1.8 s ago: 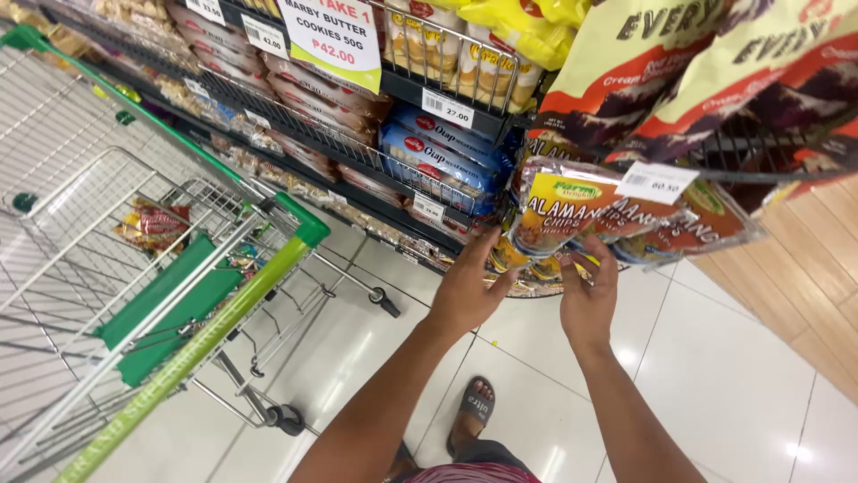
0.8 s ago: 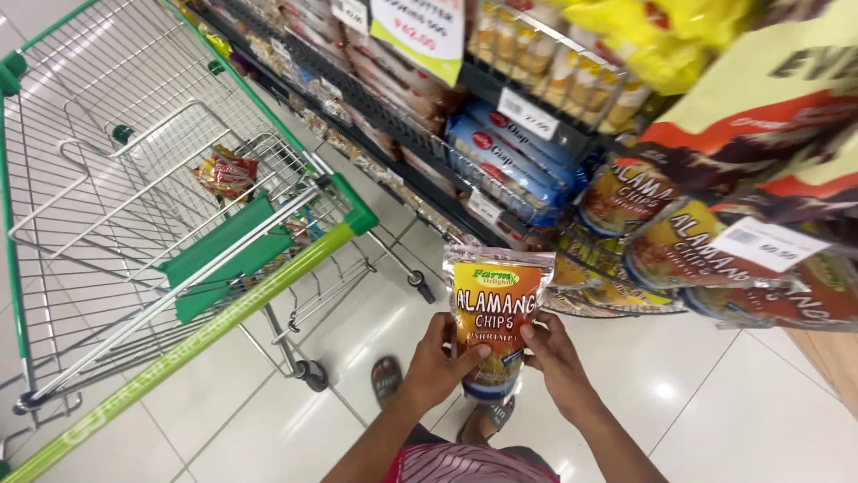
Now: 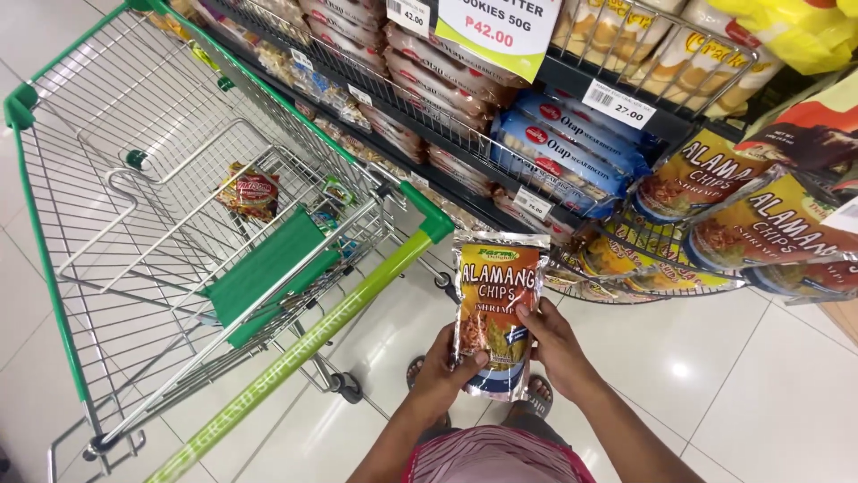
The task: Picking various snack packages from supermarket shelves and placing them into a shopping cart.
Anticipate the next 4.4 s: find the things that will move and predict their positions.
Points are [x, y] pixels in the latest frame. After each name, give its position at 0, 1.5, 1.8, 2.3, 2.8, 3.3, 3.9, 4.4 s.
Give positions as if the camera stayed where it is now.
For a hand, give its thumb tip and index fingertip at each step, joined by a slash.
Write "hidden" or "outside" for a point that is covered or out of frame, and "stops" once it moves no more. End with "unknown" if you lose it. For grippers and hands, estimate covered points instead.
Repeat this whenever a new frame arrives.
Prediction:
orange Alamang chips pouch: [496, 315] [494, 316] [489, 284] [335, 197] [265, 201] [257, 236] [223, 189] [151, 141]
green-trimmed wire shopping cart: [201, 215] [201, 215] [201, 215] [201, 215] [201, 215] [184, 217] [143, 228] [144, 207]
left hand: [484, 354]/[472, 326] [482, 359]/[466, 328] [466, 352]/[437, 306] [288, 292]/[247, 227] [81, 231]/[78, 209] [70, 221]/[5, 186] [97, 305]/[104, 290] [98, 180]/[102, 167]
right hand: [523, 308]/[515, 299] [517, 310]/[508, 302] [499, 315]/[499, 282] [364, 233]/[350, 203] [234, 230]/[253, 191] [229, 239]/[255, 227] [187, 196]/[212, 182] [128, 141]/[155, 126]

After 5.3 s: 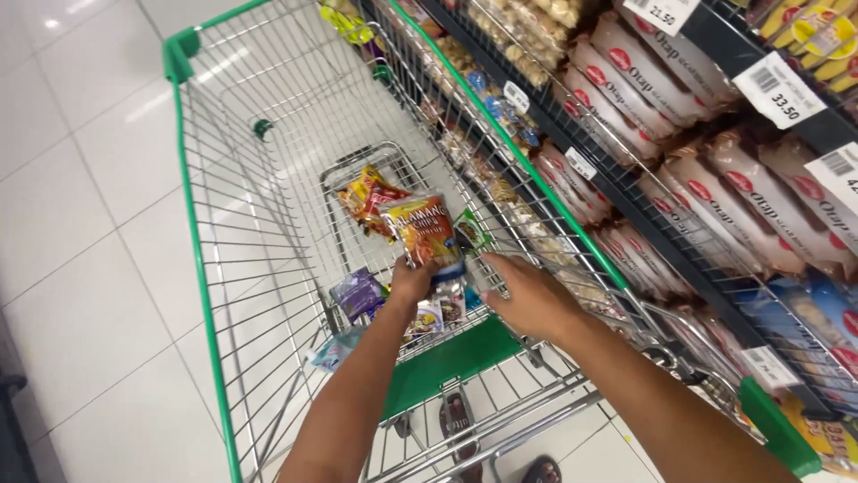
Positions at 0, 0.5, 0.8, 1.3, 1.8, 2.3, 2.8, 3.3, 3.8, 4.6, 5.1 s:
orange Alamang chips pouch: [425, 236] [431, 222] [388, 147] stops
green-trimmed wire shopping cart: [362, 248] [362, 248] [362, 248] [362, 248] [370, 255] [362, 256] [337, 217] [302, 184] [292, 143] [519, 74] [519, 74]
left hand: [441, 262]/[430, 257] [438, 263]/[429, 253] [509, 332]/[500, 306] outside outside outside/[608, 447] [550, 360]/[548, 319] [496, 267]/[496, 239] [467, 220]/[467, 191] [526, 235]/[530, 194] [821, 280]/[844, 240]
right hand: [484, 296]/[486, 252] [487, 302]/[490, 265] [528, 362]/[524, 321] outside outside [634, 471]/[628, 433] [569, 353]/[562, 311] [529, 264]/[517, 223] [499, 230]/[487, 176] [580, 239]/[575, 205] outside

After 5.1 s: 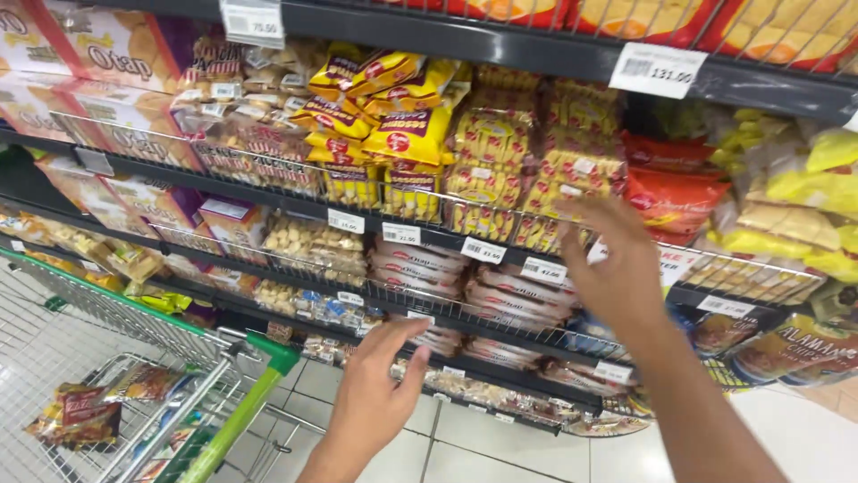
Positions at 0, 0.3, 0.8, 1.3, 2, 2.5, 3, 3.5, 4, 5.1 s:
clear pack of yellow biscuits: [579, 168] [560, 155] [576, 144] [543, 311] [493, 373] [490, 376] [493, 370] [566, 259] [577, 126] [606, 126]
left hand: [424, 349]/[422, 320] [496, 298]/[493, 275] [502, 289]/[499, 270] [487, 334]/[487, 311] [465, 397]/[455, 365] [465, 395]/[453, 365] [467, 394]/[457, 363] [494, 320]/[489, 289] [507, 319]/[511, 317] [386, 81]/[376, 61]
right hand: [561, 231]/[558, 205] [570, 174]/[578, 135] [569, 186]/[584, 117] [547, 345]/[545, 291] [527, 388]/[505, 360] [524, 386]/[504, 353] [521, 392]/[507, 362] [564, 290]/[584, 238] [578, 154]/[588, 108] [431, 94]/[426, 68]

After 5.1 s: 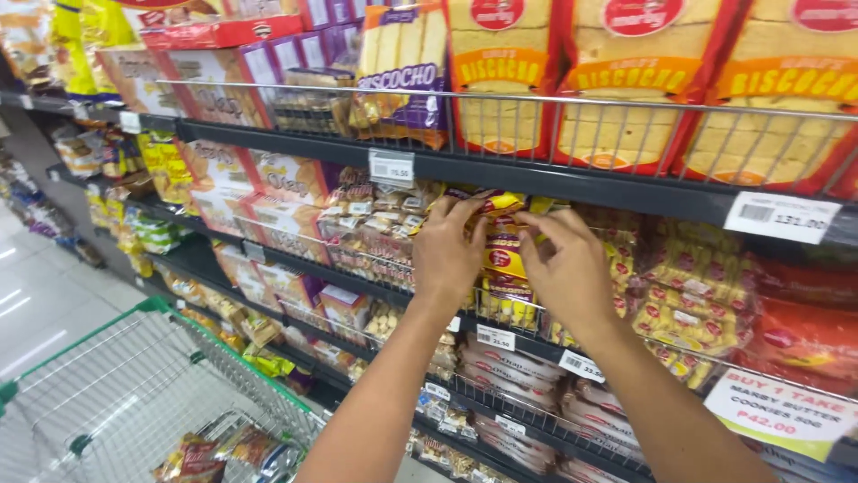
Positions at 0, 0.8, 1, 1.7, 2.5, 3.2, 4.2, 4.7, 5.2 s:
yellow sesame cookies bag: [493, 204] [493, 375] outside outside outside outside [507, 434] [482, 238] [504, 197]
left hand: [482, 219]/[476, 204] [451, 395]/[453, 382] [451, 464]/[456, 450] outside outside outside unknown
right hand: [518, 235]/[516, 214] [578, 371]/[551, 355] [574, 444]/[540, 431] outside outside outside outside/[539, 453] [521, 310]/[521, 261] [549, 282]/[548, 239]

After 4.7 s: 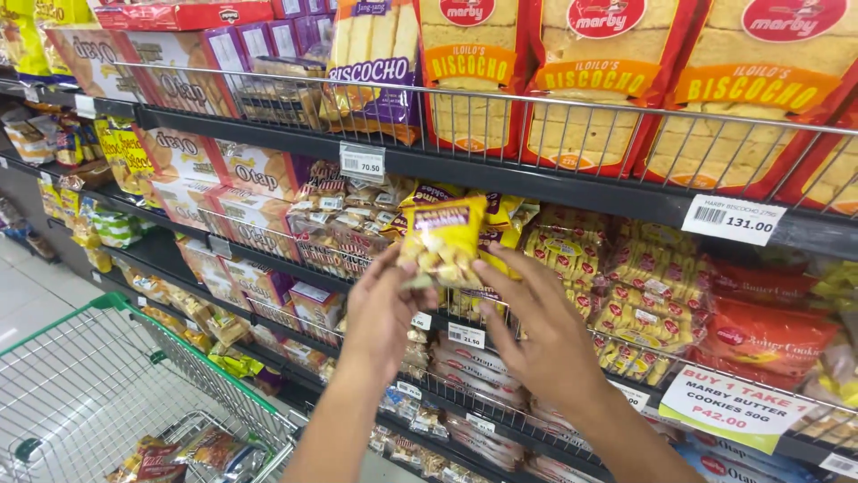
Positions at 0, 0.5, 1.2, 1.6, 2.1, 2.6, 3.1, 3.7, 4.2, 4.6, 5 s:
yellow sesame cookies bag: [442, 241] [467, 202] [443, 196] [443, 196] [443, 196] [443, 196] [443, 196] [443, 196] hidden hidden hidden
brown and silver Otap biscuit pack: [472, 356] [472, 356] [472, 356] [472, 356] [472, 356] [472, 356] [472, 356] [561, 342] [530, 368] [532, 465] outside
left hand: [411, 264]/[411, 245] [435, 193]/[433, 192] [435, 219]/[409, 191] [391, 308]/[392, 294] [406, 452]/[409, 434] [474, 426]/[472, 413] [470, 337]/[474, 336] [461, 340]/[460, 335] [448, 416]/[441, 405] outside outside
right hand: [481, 307]/[480, 262] [510, 280]/[508, 240] [504, 312]/[502, 273] [462, 360]/[450, 325] [423, 448]/[417, 423] [518, 427]/[520, 407] [544, 403]/[562, 377] [539, 396]/[550, 385] [556, 458]/[553, 456] outside outside

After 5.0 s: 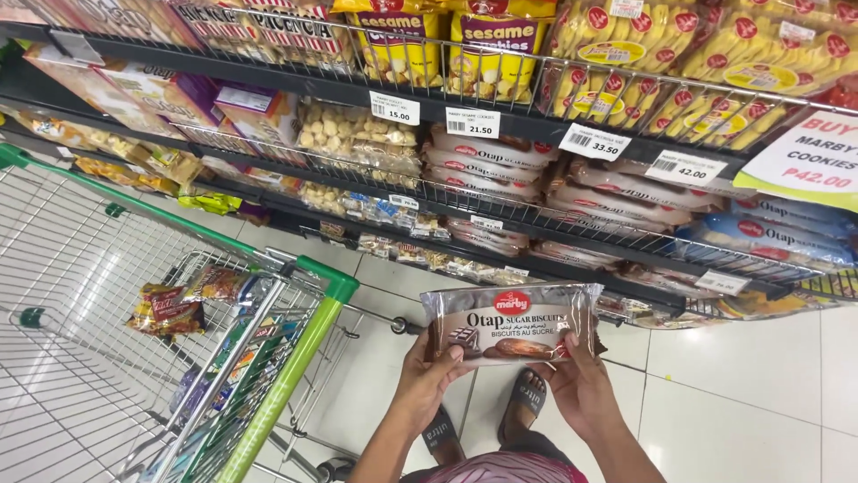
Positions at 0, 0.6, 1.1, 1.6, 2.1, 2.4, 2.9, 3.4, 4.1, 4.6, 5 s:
brown and silver Otap biscuit pack: [512, 323] [491, 337] [481, 342] [479, 347] [490, 388] [486, 390] [471, 405] [429, 445] outside outside [43, 411]
left hand: [458, 350]/[454, 323] [447, 356]/[447, 329] [442, 361]/[440, 333] [442, 365]/[437, 334] [456, 422]/[468, 395] [456, 427]/[477, 412] [463, 447]/[455, 395] [446, 427]/[429, 374] [26, 434]/[13, 385] [34, 410]/[32, 389] [169, 397]/[166, 381]
right hand: [573, 338]/[560, 334] [567, 335]/[549, 324] [560, 336]/[542, 328] [558, 336]/[540, 327] [553, 324]/[498, 331] [552, 323]/[497, 332] [529, 328]/[500, 325] [494, 321]/[473, 319] [185, 404]/[138, 396] [113, 385]/[98, 369] [168, 374]/[165, 364]

